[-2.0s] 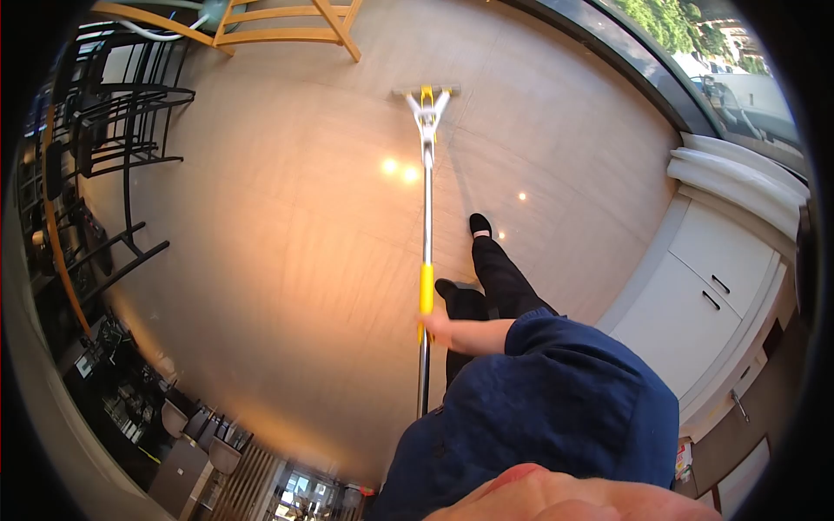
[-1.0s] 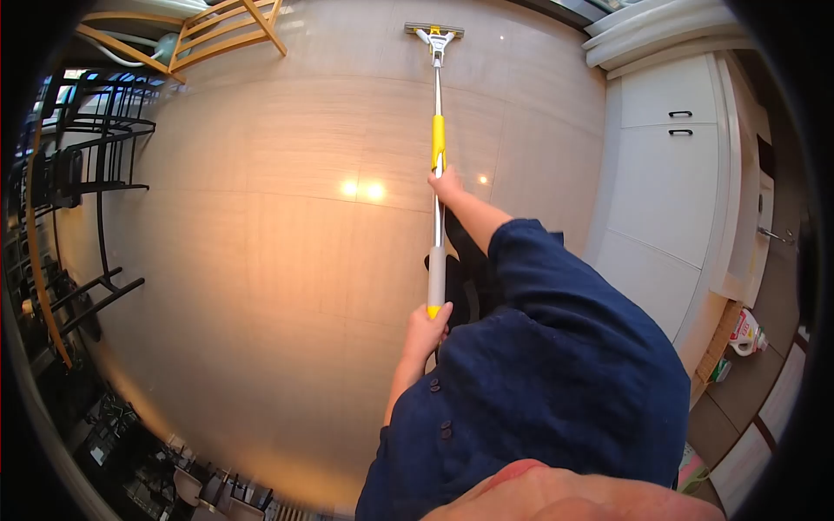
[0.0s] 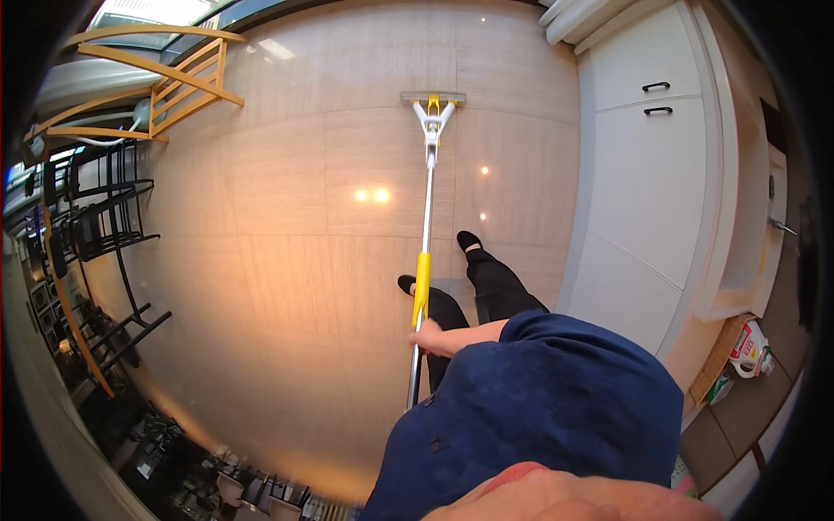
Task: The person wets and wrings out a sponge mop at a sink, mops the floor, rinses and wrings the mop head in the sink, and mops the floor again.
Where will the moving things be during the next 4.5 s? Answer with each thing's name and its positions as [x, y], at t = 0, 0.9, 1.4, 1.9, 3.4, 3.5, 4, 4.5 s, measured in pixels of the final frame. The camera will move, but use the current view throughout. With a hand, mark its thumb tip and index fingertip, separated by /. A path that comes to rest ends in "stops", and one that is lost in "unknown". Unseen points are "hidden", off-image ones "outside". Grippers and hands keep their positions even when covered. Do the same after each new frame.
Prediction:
yellow and silver sponge mop: [422, 281] [434, 376] [534, 299] [474, 418] [447, 346] [425, 394] [439, 304] [392, 424]
left hand: [417, 399]/[419, 409] [376, 501]/[370, 500] [478, 442]/[471, 425] outside/[381, 518] [392, 494]/[377, 489] outside [418, 463]/[403, 457] outside
right hand: [410, 336]/[416, 328] [406, 399]/[408, 400] [516, 274]/[521, 273] [451, 404]/[454, 401] [443, 303]/[446, 300] [418, 368]/[424, 362] [438, 245]/[445, 244] [393, 392]/[399, 386]

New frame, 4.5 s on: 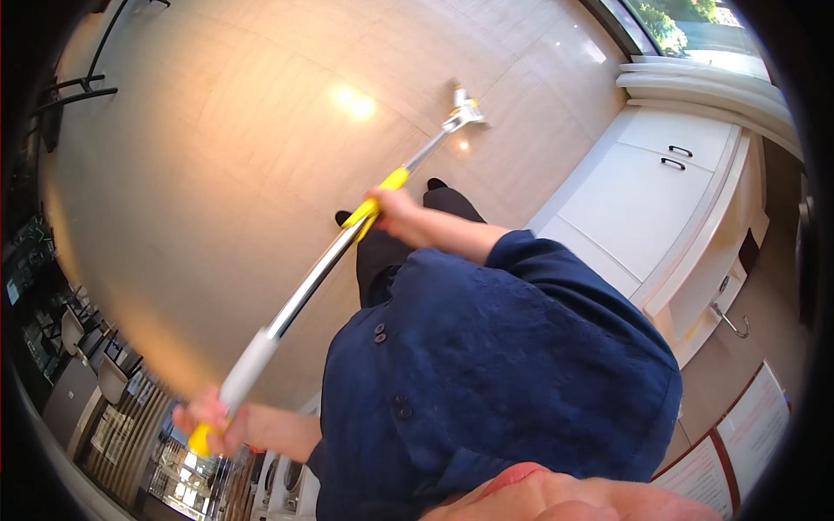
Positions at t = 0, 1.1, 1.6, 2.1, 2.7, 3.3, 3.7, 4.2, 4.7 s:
yellow and silver sponge mop: [378, 198] [223, 129] [317, 9] [172, 87] [163, 94] [285, 8] [202, 43] [165, 52] [98, 79]
left hand: [212, 438]/[176, 409] [69, 277]/[62, 252] [162, 82]/[164, 64] [33, 229]/[32, 210] [41, 234]/[41, 222] [123, 68]/[129, 51] [48, 141]/[47, 126] [61, 154]/[59, 143] unknown
right hand: [366, 192]/[371, 193] [253, 135]/[263, 137] [374, 22]/[367, 35] [218, 85]/[224, 90] [183, 109]/[190, 116] [345, 26]/[346, 34] [246, 56]/[248, 66] [224, 47]/[226, 52] [136, 78]/[142, 80]

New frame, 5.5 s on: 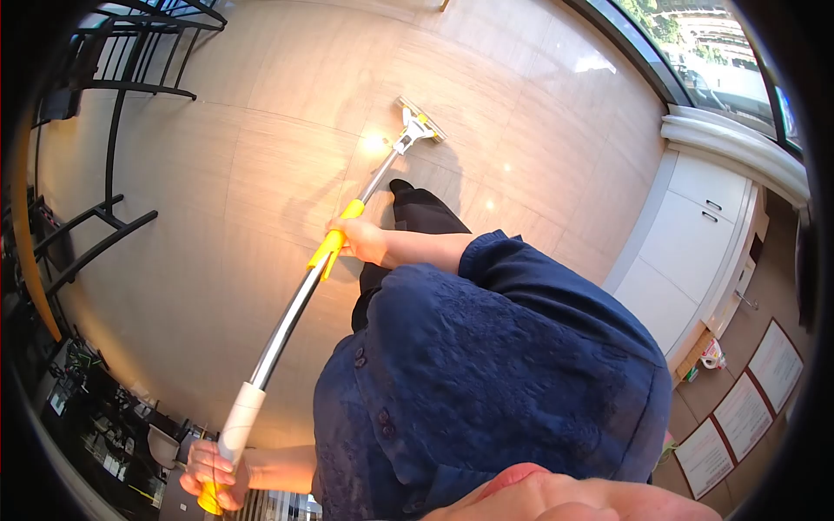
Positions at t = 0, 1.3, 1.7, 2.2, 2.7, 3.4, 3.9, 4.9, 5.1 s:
yellow and silver sponge mop: [339, 234] [263, 235] [247, 147] [190, 196] [224, 98] [204, 153] [140, 229] [178, 156] [162, 82]
left hand: [222, 490]/[213, 478] [205, 411]/[198, 406] [147, 332]/[138, 326] [112, 404]/[113, 393] [137, 267]/[129, 261] [111, 289]/[106, 285] [81, 374]/[72, 369] [147, 305]/[149, 306] [127, 201]/[133, 206]
right hand: [333, 221]/[335, 221] [284, 210]/[294, 211] [283, 131]/[288, 138] [207, 206]/[220, 208] [265, 96]/[277, 98] [265, 124]/[265, 132] [165, 219]/[176, 218] [173, 178]/[188, 165] [180, 96]/[194, 89]

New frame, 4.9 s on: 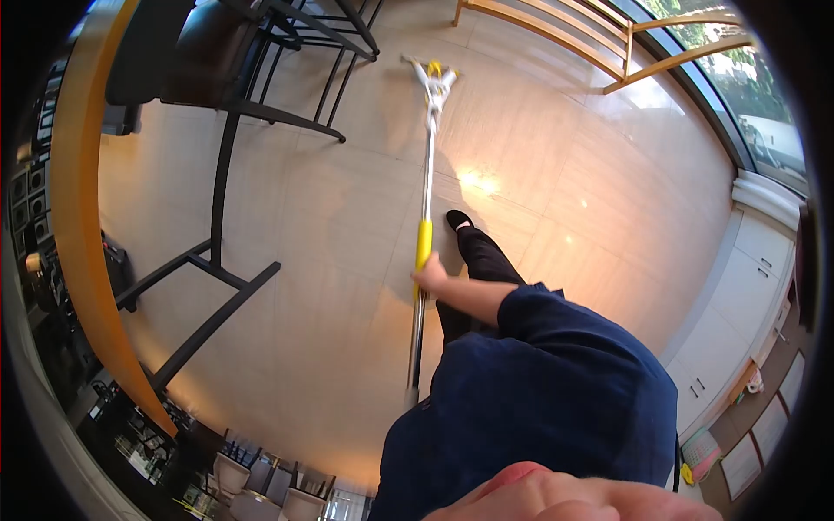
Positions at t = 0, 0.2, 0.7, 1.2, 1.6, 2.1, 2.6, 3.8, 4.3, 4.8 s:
yellow and silver sponge mop: [424, 250] [410, 150] [393, 323] [469, 135] [385, 265] [361, 238] [417, 347] [388, 283] [475, 197] [367, 404]
left hand: [416, 427]/[406, 424] [437, 340]/[425, 338] [360, 499]/[350, 489] [416, 324]/[399, 295] [341, 476]/[331, 460] [412, 420]/[398, 406] [398, 493]/[402, 486] [301, 492]/[301, 486] [413, 378]/[402, 370] outside
right hand: [411, 274]/[429, 259] [404, 164]/[420, 157] [378, 338]/[397, 327] [466, 123]/[471, 129] [377, 274]/[394, 269] [368, 242]/[383, 232] [409, 365]/[423, 353] [376, 287]/[383, 289] [476, 164]/[473, 171] [365, 381]/[371, 378]

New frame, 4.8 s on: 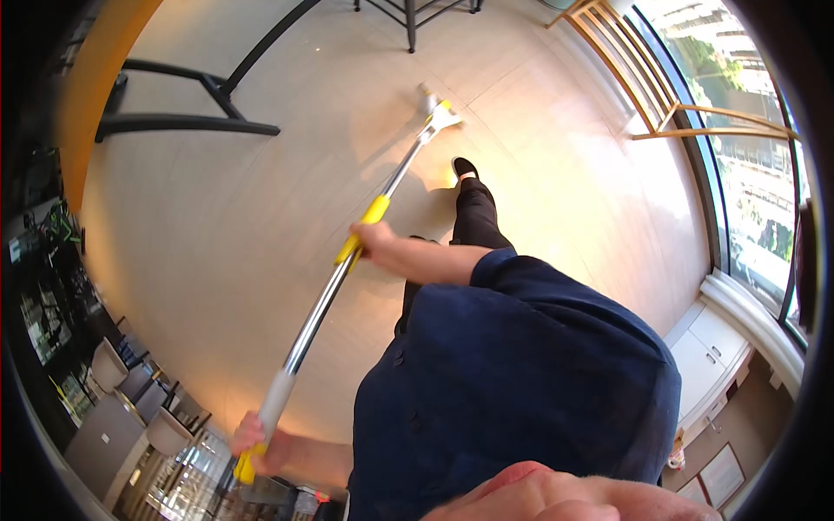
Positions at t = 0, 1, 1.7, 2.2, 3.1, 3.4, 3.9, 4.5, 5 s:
yellow and silver sponge mop: [366, 224] [291, 91] [308, 80] [271, 216] [353, 308] [380, 340] [441, 164] [451, 141] [454, 241]
left hand: [256, 450]/[251, 438] [260, 252]/[253, 245] [246, 233]/[242, 225] [237, 439]/[238, 428] [397, 460]/[391, 453] [385, 492]/[382, 481] [414, 341]/[414, 328] [461, 292]/[450, 290] [441, 409]/[434, 408]
right hand: [355, 222]/[361, 225] [305, 111]/[317, 113] [326, 98]/[333, 102] [273, 232]/[289, 227] [357, 300]/[368, 293] [374, 347]/[385, 335] [434, 175]/[444, 174] [444, 165]/[455, 153] [446, 276]/[456, 259]

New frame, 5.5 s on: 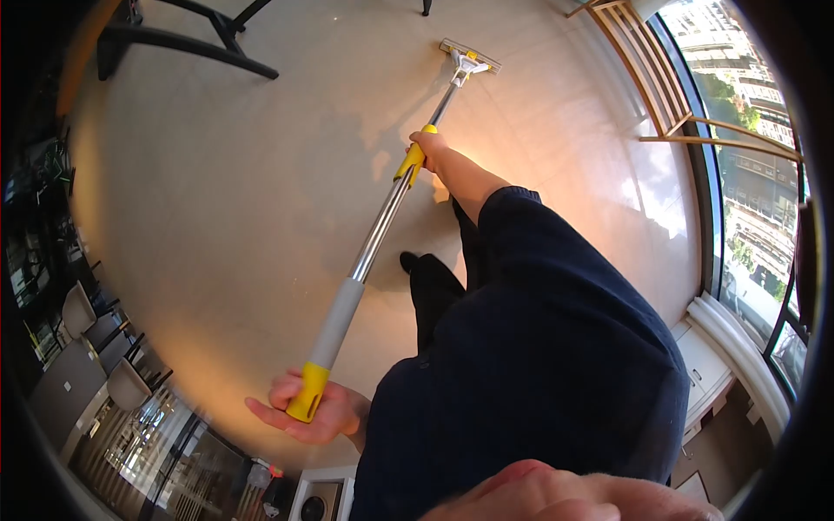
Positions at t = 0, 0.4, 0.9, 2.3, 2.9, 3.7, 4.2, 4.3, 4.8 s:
yellow and silver sponge mop: [418, 152] [361, 363] [599, 200] [383, 398] [389, 405] [394, 420] [497, 371] [467, 390] [421, 447]
left hand: [283, 432]/[247, 398] outside [523, 345]/[534, 329] outside outside outside [426, 485]/[427, 483] [396, 501]/[395, 498] outside
right hand: [408, 138]/[413, 142] [352, 314]/[358, 314] [564, 159]/[559, 164] [376, 334]/[382, 334] [381, 347]/[388, 345] [380, 379]/[386, 375] [499, 301]/[492, 301] [463, 324]/[461, 324] [408, 407]/[411, 405]

